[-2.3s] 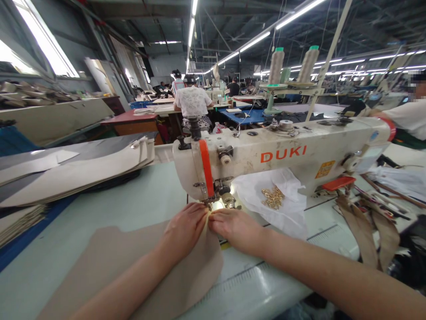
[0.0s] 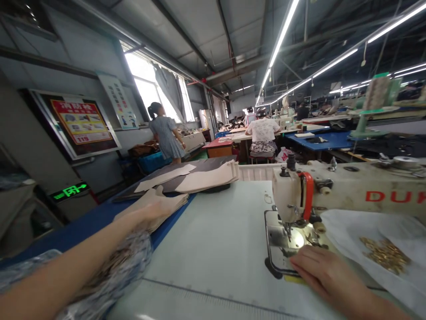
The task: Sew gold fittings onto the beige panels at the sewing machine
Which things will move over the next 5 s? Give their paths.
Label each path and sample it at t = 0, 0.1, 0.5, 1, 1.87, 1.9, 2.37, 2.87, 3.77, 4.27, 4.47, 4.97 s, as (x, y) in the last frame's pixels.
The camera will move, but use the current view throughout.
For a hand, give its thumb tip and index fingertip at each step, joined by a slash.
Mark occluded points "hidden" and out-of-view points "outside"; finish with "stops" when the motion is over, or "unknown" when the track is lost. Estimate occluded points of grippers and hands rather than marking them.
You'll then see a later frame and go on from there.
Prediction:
beige panel: hidden (148, 207) (149, 201) (220, 270) (218, 256) stops
small beige strip: hidden hidden hidden hidden hidden hidden (82, 284) (155, 275) (297, 258) (273, 232) stops
right hand: (297, 264)/(294, 272) (297, 263)/(293, 271) (297, 265)/(295, 271) (287, 276)/(272, 258) (273, 291)/(261, 264) (273, 291)/(261, 264) (273, 292)/(261, 265) (272, 292)/(261, 265) (304, 258)/(299, 265) (359, 231)/(365, 242) (365, 239)/(365, 243) (355, 236)/(351, 234)

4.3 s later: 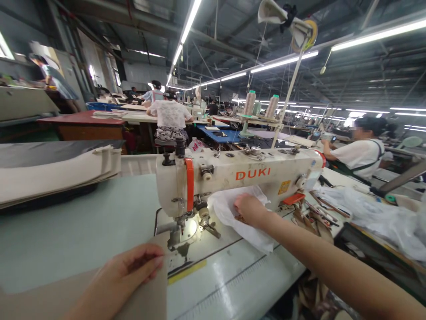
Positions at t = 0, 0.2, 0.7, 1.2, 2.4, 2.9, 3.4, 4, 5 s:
small beige strip: (160, 242) (162, 238) (163, 238) (165, 255) (160, 258) (156, 259) (156, 267) (158, 255) (161, 257)
small gold fitting: hidden (236, 212) (232, 214) (170, 254) (163, 260) (160, 257) (155, 268) (162, 253) (166, 255)
left hand: (162, 258)/(164, 262) (166, 255)/(164, 261) (167, 256)/(168, 260) (162, 260)/(167, 263) (161, 262)/(156, 261) (161, 257)/(161, 256) (150, 274)/(151, 272) (159, 258)/(152, 263) (158, 260)/(153, 261)
right hand: (235, 208)/(238, 214) (238, 212)/(238, 215) (230, 215)/(230, 213) (169, 257)/(173, 253) (161, 263)/(167, 258) (158, 259)/(164, 255) (152, 281)/(158, 270) (164, 254)/(167, 260) (170, 256)/(162, 264)

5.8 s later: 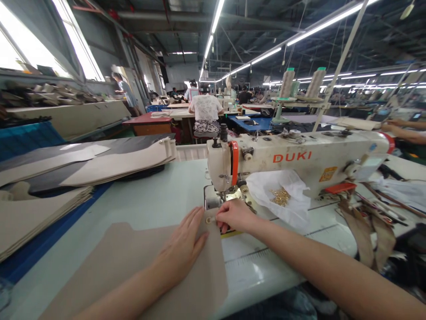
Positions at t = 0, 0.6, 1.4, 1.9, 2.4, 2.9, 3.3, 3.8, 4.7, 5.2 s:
beige panel: (146, 267) (146, 267) (146, 262) (149, 260) (149, 261) (147, 262) (148, 261) (149, 261) (160, 253) (169, 240)
small beige strip: (212, 218) (216, 215) (219, 217) (217, 217) (217, 216) (218, 216) (218, 216) (218, 216) (223, 210) (225, 201)
left hand: (205, 232)/(207, 212) (212, 220)/(215, 227) (212, 221)/(217, 226) (214, 220)/(217, 226) (216, 219)/(218, 226) (217, 219)/(218, 227) (216, 218)/(217, 225) (218, 218)/(218, 226) (222, 215)/(227, 216) (224, 206)/(228, 207)
right hand: (218, 222)/(217, 224) (217, 219)/(218, 223) (221, 242)/(224, 239) (218, 238)/(221, 240) (218, 239)/(221, 240) (218, 239)/(221, 241) (219, 239)/(221, 242) (219, 239)/(220, 242) (225, 229)/(227, 228) (228, 218)/(228, 218)

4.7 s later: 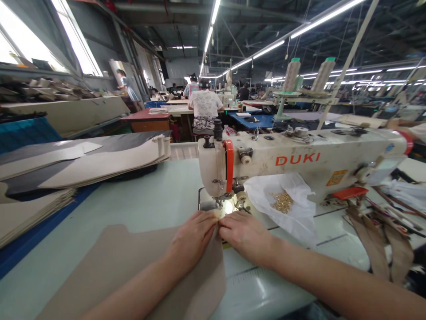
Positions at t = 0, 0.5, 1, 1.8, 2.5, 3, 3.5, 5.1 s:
beige panel: (145, 268) (161, 246) (164, 240) (159, 253) (163, 245) (163, 246) (129, 294) (87, 164)
small beige strip: (218, 217) (221, 207) (222, 206) (221, 211) (220, 208) (219, 209) (214, 226) hidden
left hand: (217, 224)/(223, 225) (220, 213)/(225, 214) (220, 212)/(223, 212) (219, 218)/(222, 215) (218, 215)/(221, 211) (219, 215)/(221, 212) (203, 244)/(211, 231) unknown
right hand: (221, 239)/(222, 237) (225, 226)/(225, 226) (224, 225)/(225, 225) (223, 233)/(223, 233) (223, 228)/(224, 228) (224, 229)/(224, 228) (225, 234)/(221, 238) (227, 234)/(223, 241)

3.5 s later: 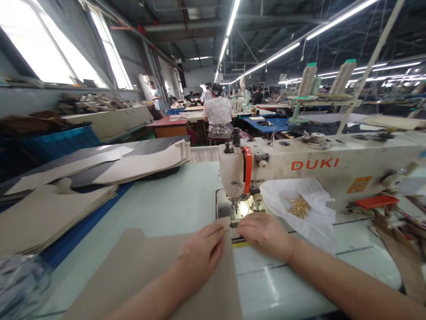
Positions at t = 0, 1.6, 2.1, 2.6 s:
beige panel: (163, 274) (129, 165) stops
beige panel: (50, 213) hidden outside (71, 247)

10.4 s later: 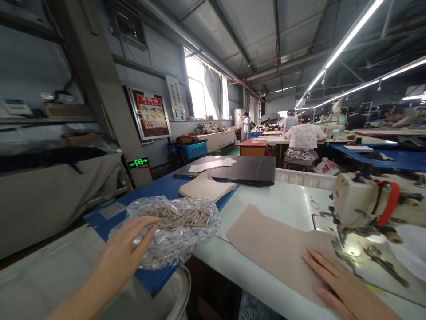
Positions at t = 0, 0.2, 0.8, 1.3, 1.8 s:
small beige strip: hidden hidden (186, 212) (229, 202) (339, 247)
left hand: (164, 222)/(167, 219) (187, 214)/(187, 219) (186, 212)/(187, 218) (230, 203)/(232, 205) (340, 251)/(344, 257)
right hand: (317, 291)/(305, 260) (317, 289)/(306, 258) (318, 288)/(305, 256) (320, 286)/(305, 254) (340, 250)/(328, 247)

